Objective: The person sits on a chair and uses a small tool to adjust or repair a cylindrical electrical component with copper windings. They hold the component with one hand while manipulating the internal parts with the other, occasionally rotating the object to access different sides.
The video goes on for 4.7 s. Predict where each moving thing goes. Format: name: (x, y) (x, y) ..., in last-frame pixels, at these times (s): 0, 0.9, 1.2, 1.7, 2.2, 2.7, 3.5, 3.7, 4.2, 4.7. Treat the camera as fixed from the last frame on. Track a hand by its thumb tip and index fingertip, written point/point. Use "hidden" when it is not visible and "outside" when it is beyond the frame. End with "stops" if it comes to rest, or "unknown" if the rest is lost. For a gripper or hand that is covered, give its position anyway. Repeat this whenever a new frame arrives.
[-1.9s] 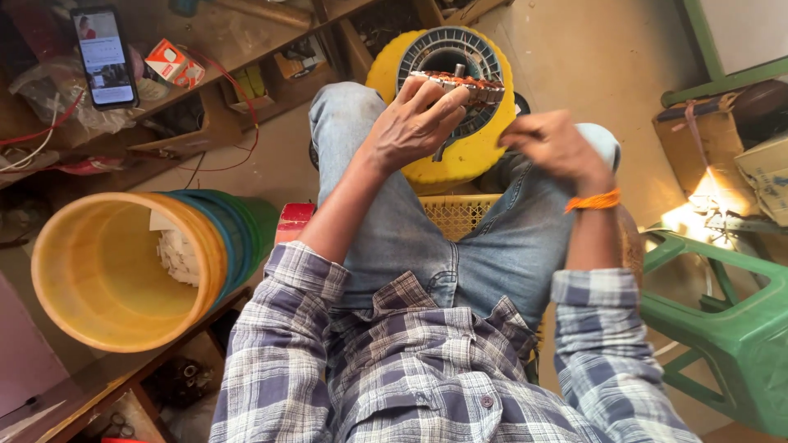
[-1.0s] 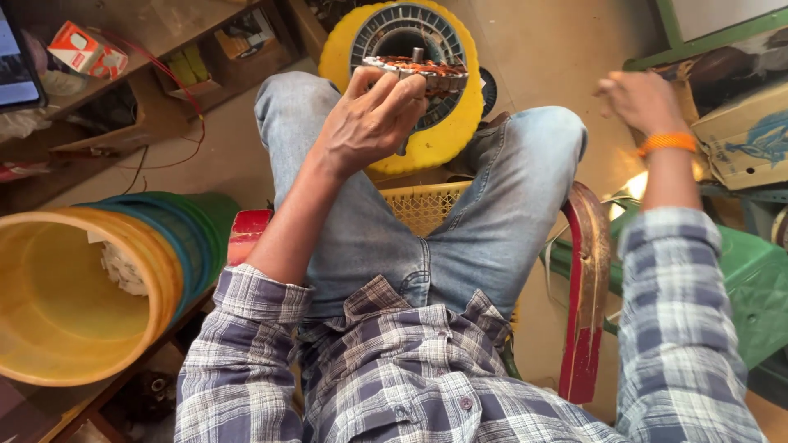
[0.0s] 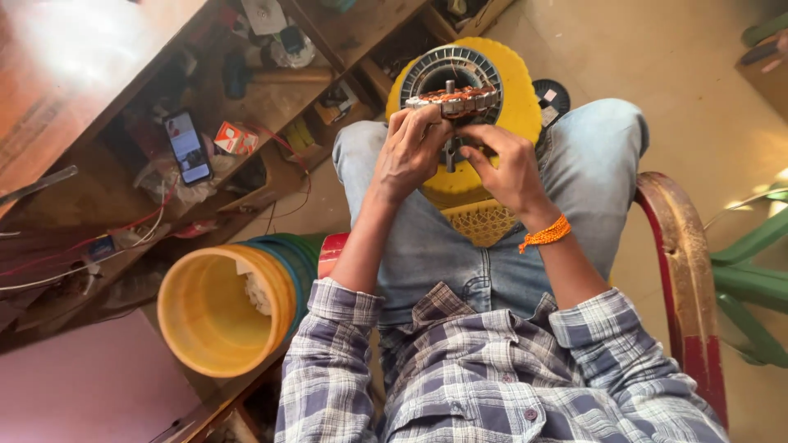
left hand: (445, 136)/(448, 125) (464, 116)/(461, 100) (479, 122)/(474, 76) (469, 123)/(464, 96) (461, 134)/(473, 121) (464, 113)/(455, 118) (464, 128)/(449, 103) (471, 120)/(478, 72) (449, 135)/(468, 117) (459, 119)/(450, 128)
right hand: (462, 147)/(462, 130) (501, 61)/(504, 58) (498, 98)/(502, 92) (473, 124)/(476, 118) (481, 142)/(484, 139) (455, 84)/(457, 80) (507, 90)/(512, 87) (490, 111)/(493, 106) (460, 138)/(465, 135) (470, 91)/(472, 87)

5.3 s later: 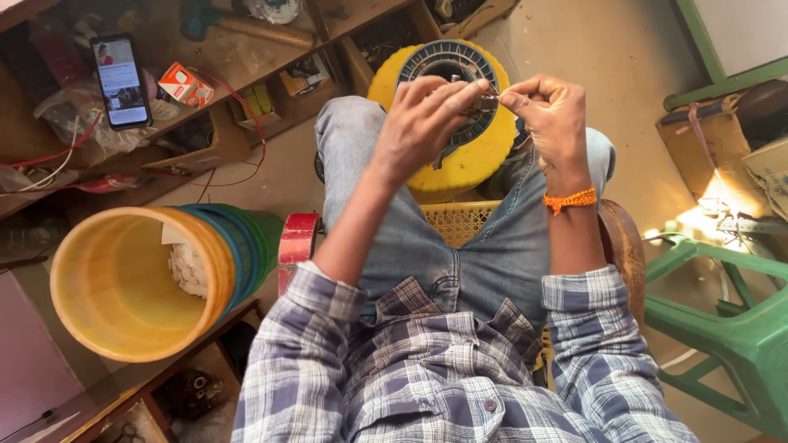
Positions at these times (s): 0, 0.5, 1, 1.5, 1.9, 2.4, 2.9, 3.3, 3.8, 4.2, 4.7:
left hand: (465, 121)/(482, 81) (439, 129)/(468, 113) (445, 116)/(434, 119) (451, 115)/(443, 117) (457, 123)/(481, 66) (435, 132)/(455, 120) (448, 115)/(443, 116) (441, 110)/(439, 119) (463, 121)/(477, 51) (454, 122)/(466, 92) (441, 135)/(449, 124)
right hand: (502, 97)/(508, 94) (461, 127)/(468, 129) (470, 117)/(475, 114) (483, 78)/(486, 76) (478, 113)/(484, 114) (448, 138)/(455, 141) (466, 94)/(470, 92) (474, 68)/(477, 67) (489, 93)/(494, 89) (462, 129)/(466, 127) (463, 144)/(466, 137)

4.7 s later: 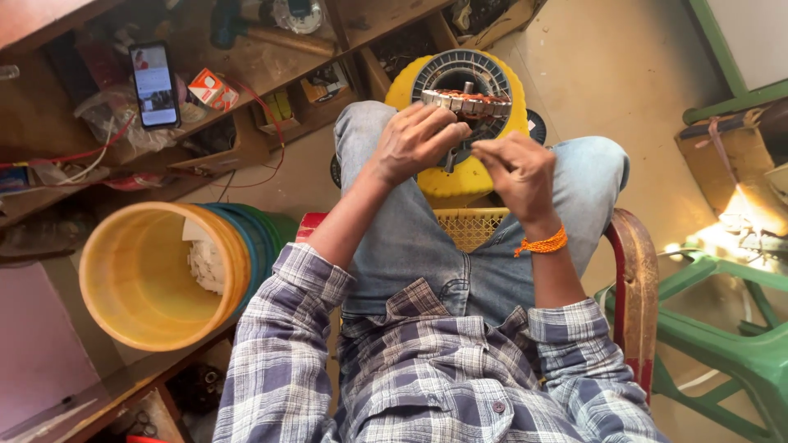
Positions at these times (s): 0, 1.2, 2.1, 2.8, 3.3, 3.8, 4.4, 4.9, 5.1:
left hand: (455, 141)/(463, 130) (478, 126)/(498, 66) (462, 132)/(459, 127) (470, 122)/(469, 128) (476, 126)/(495, 69) (471, 127)/(485, 76) (448, 143)/(464, 130) (457, 115)/(455, 123) (461, 117)/(460, 126)
right hand: (476, 150)/(479, 143) (500, 119)/(506, 116) (491, 138)/(495, 136) (505, 80)/(507, 74) (503, 127)/(508, 124) (479, 136)/(480, 134) (465, 144)/(469, 142) (472, 77)/(474, 75) (489, 76)/(492, 73)

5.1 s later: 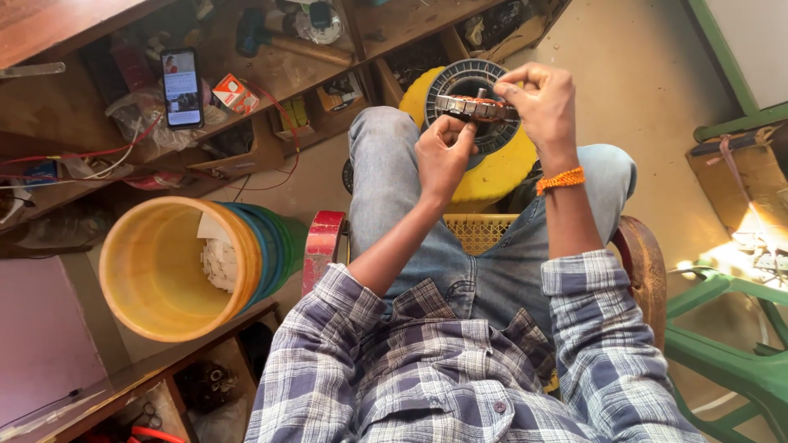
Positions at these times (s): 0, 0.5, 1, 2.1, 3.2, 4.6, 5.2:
left hand: (472, 124)/(471, 132) (486, 132)/(498, 81) (469, 144)/(488, 129) (473, 123)/(470, 129) (479, 140)/(496, 94) (473, 124)/(466, 124) (469, 126)/(463, 128)
right hand: (500, 85)/(503, 83) (498, 135)/(504, 132) (475, 153)/(481, 148) (497, 76)/(500, 76) (483, 139)/(490, 137) (488, 81)/(489, 80) (492, 77)/(494, 74)

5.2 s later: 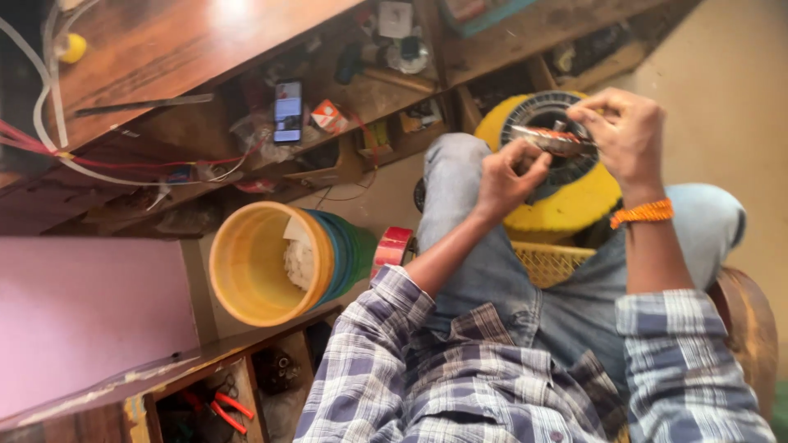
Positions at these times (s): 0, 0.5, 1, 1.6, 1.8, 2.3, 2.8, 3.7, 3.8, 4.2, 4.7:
left hand: (546, 156)/(539, 157) (547, 157)/(535, 162) (547, 160)/(539, 165) (560, 182)/(569, 165) (564, 182)/(569, 166) (549, 154)/(538, 160) (556, 161)/(556, 149) (553, 155)/(544, 159) (549, 154)/(542, 158) stops
right hand: (575, 109)/(578, 106) (565, 99)/(571, 100) (595, 154)/(600, 152) (563, 189)/(571, 186) (574, 196)/(576, 190) (569, 121)/(573, 119) (602, 138)/(605, 139) (592, 157)/(597, 154) (582, 139)/(584, 136) (586, 114)/(590, 111) (570, 161)/(575, 160)

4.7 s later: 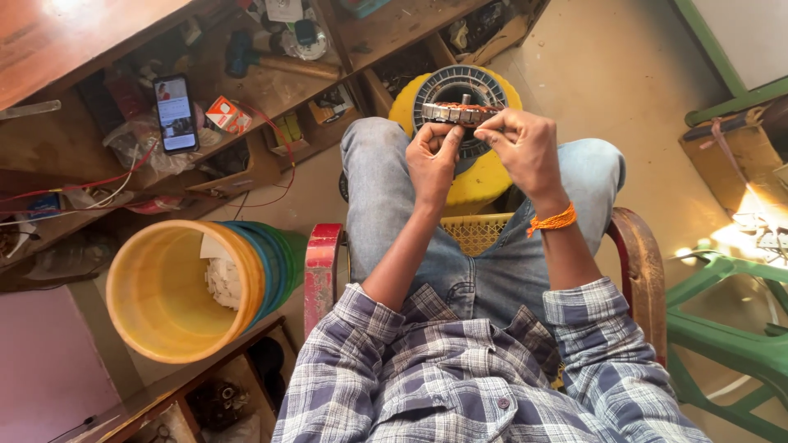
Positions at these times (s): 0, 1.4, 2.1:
left hand: (458, 128)/(456, 133) (463, 126)/(461, 132) (480, 149)/(478, 143)
right hand: (480, 132)/(484, 131) (510, 118)/(513, 117) (492, 158)/(497, 154)

